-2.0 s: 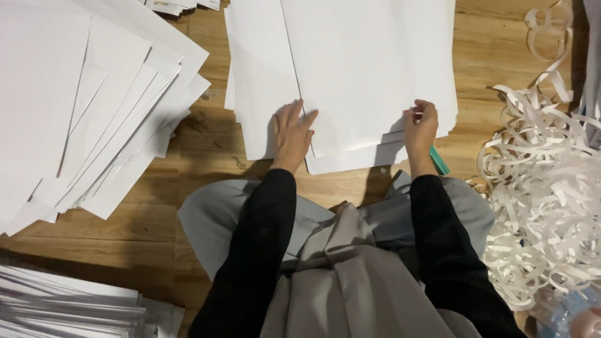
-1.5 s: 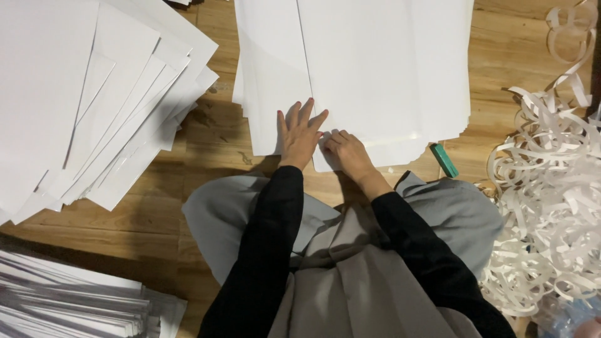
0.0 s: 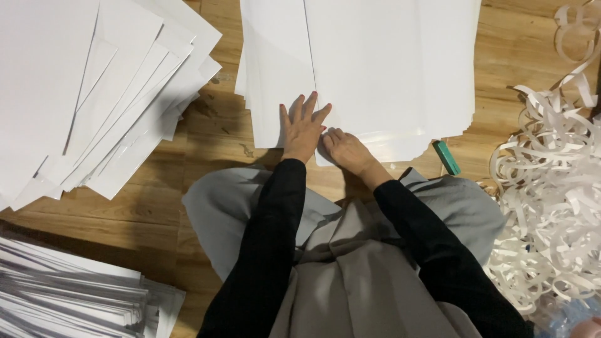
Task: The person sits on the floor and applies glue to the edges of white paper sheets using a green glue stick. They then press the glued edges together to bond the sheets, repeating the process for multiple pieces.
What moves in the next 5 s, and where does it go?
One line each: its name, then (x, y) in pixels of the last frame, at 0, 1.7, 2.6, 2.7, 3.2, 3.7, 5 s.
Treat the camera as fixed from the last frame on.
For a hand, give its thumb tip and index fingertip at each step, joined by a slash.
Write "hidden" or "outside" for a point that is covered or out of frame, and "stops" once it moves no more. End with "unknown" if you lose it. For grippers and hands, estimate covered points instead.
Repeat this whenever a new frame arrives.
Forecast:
green glue stick: (446, 157) (446, 157) (446, 157) (446, 157) (446, 157) (446, 157) (385, 124)
white paper sheet: (364, 56) (364, 56) (361, 53) (361, 55) (359, 67) (358, 66) (361, 53)
left hand: (323, 127)/(330, 107) (327, 135)/(340, 119) (341, 137)/(340, 135) (343, 137)/(342, 132) (345, 132)/(337, 124) (318, 135)/(308, 114) (317, 138)/(320, 102)
right hand: (328, 147)/(327, 139) (463, 124)/(457, 118) (363, 141)/(367, 130) (366, 135)/(368, 131) (367, 131)/(378, 119) (404, 126)/(421, 117) (387, 132)/(391, 124)

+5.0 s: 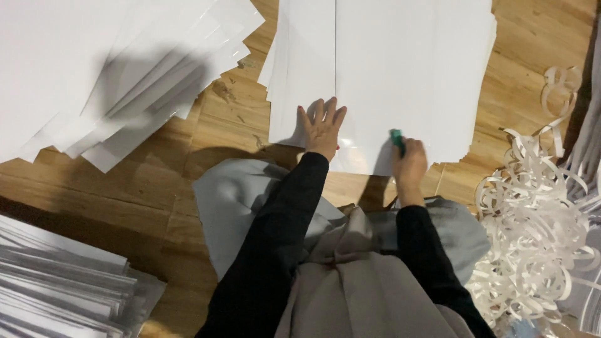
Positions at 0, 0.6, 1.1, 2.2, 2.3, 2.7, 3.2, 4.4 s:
green glue stick: (398, 143) (344, 142) (451, 154) (479, 168) stops
white paper sheet: (390, 70) (390, 70) (390, 70) outside outside stops
white paper sheet: (308, 66) (308, 66) (308, 66) (384, 77) (384, 76) (382, 81) (385, 90) (428, 79)
right hand: (396, 150)/(401, 144) (348, 152)/(350, 140) (447, 163)/(457, 154) (439, 146)/(464, 149) (441, 146)/(466, 150) (444, 147)/(465, 150) (438, 159)/(466, 160) (417, 101)/(429, 80)

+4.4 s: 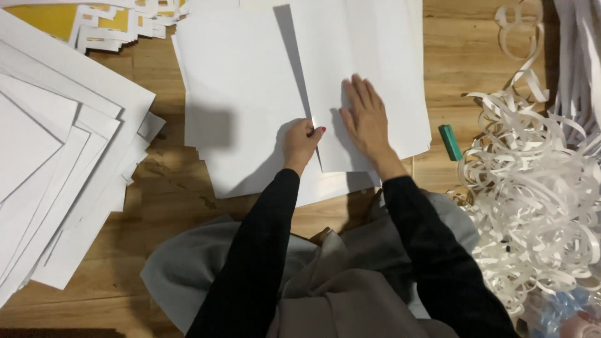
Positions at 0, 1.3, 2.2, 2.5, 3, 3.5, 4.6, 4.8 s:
green glue stick: (450, 142) (450, 142) (450, 142) (450, 142) (450, 142) (450, 142) (378, 151) (376, 110)
white paper sheet: (343, 84) (342, 90) (334, 95) (338, 80) (304, 91) stops
left hand: (320, 130)/(314, 135) (328, 124)/(322, 132) (335, 122)/(331, 79) (357, 84)/(362, 44) (370, 68)/(371, 12) unknown

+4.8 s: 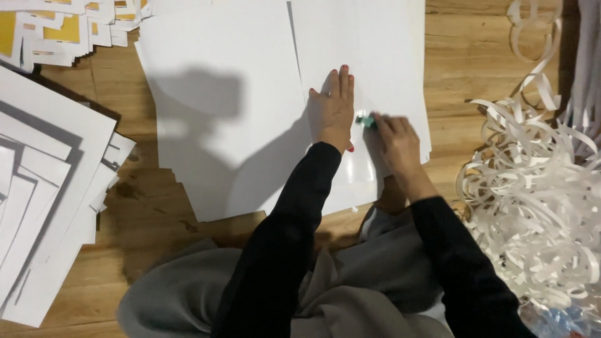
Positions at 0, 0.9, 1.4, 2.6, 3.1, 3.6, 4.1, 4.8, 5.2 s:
green glue stick: (367, 121) (373, 179) (438, 159) (438, 167) stops
white paper sheet: (286, 103) (286, 103) (330, 133) (268, 124) (272, 114) (273, 112) (277, 123) (275, 124) (274, 116)
left hand: (344, 149)/(352, 80) (344, 147)/(361, 95) (394, 121)/(398, 110) (288, 149)/(281, 168) (295, 140)/(284, 158) (292, 139)/(283, 155) (293, 143)/(279, 136) (292, 142)/(279, 137) (299, 155)/(294, 120)
right hand: (380, 129)/(376, 116) (389, 183)/(382, 174) (435, 162)/(444, 155) (292, 161)/(292, 152) (295, 71)/(309, 36) (293, 73)/(308, 38) (302, 165)/(308, 130) (306, 167)/(306, 134) (307, 169)/(307, 133)

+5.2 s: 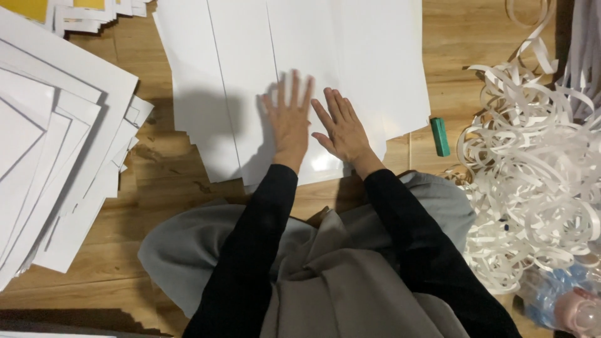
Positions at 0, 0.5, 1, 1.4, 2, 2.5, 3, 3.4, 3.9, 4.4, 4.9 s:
green glue stick: (440, 137) (439, 128) (344, 144) (326, 14) (339, 158) (441, 130) stops
white paper sheet: (285, 84) (285, 84) (285, 84) (285, 84) (285, 84) (285, 84) (285, 84) (285, 84) (309, 73) (307, 75) (302, 78)
left hand: (306, 122)/(302, 86) (310, 148)/(330, 101) (304, 137)/(320, 100) (308, 131)/(318, 98) (310, 137)/(315, 98) (300, 192)/(292, 150) (311, 181)/(301, 146) (290, 151)/(293, 136) (313, 161)/(305, 138) (290, 148)/(286, 148) (281, 153)/(281, 143)
right hand: (314, 133)/(314, 100) (430, 129)/(446, 115) (352, 146)/(346, 141) (339, 15)/(328, 3) (350, 158)/(343, 153) (368, 151)/(371, 147) (353, 130)/(356, 123) (306, 160)/(310, 145) (424, 130)/(431, 125) (348, 161)/(339, 156) (275, 153)/(275, 152)

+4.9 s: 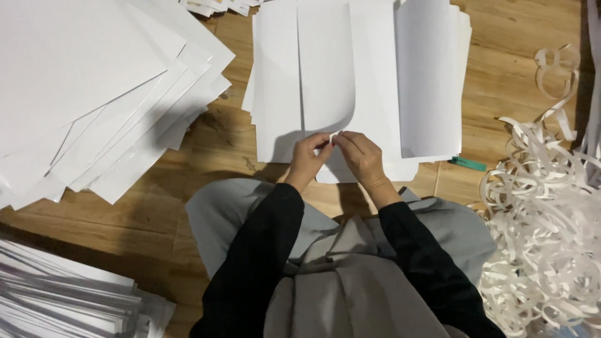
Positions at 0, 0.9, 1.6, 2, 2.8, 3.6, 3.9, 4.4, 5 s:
white paper sheet: (371, 84) (365, 90) (367, 88) (367, 85) (377, 87) (384, 97) (370, 94) (348, 89) (337, 86)
left hand: (333, 145)/(335, 136) (329, 141)/(332, 134) (331, 142)/(331, 134) (330, 142)/(331, 134) (324, 138)/(323, 132) (283, 127)/(279, 128) (279, 142)/(273, 143) (344, 149)/(341, 137) (318, 108)/(317, 78)
right hand: (336, 138)/(337, 137) (330, 130)/(330, 130) (339, 127)/(340, 126) (328, 133)/(325, 135) (418, 121)/(416, 115) (560, 144)/(573, 137) (453, 133)/(455, 120) (354, 112)/(371, 88) (356, 80)/(374, 56)

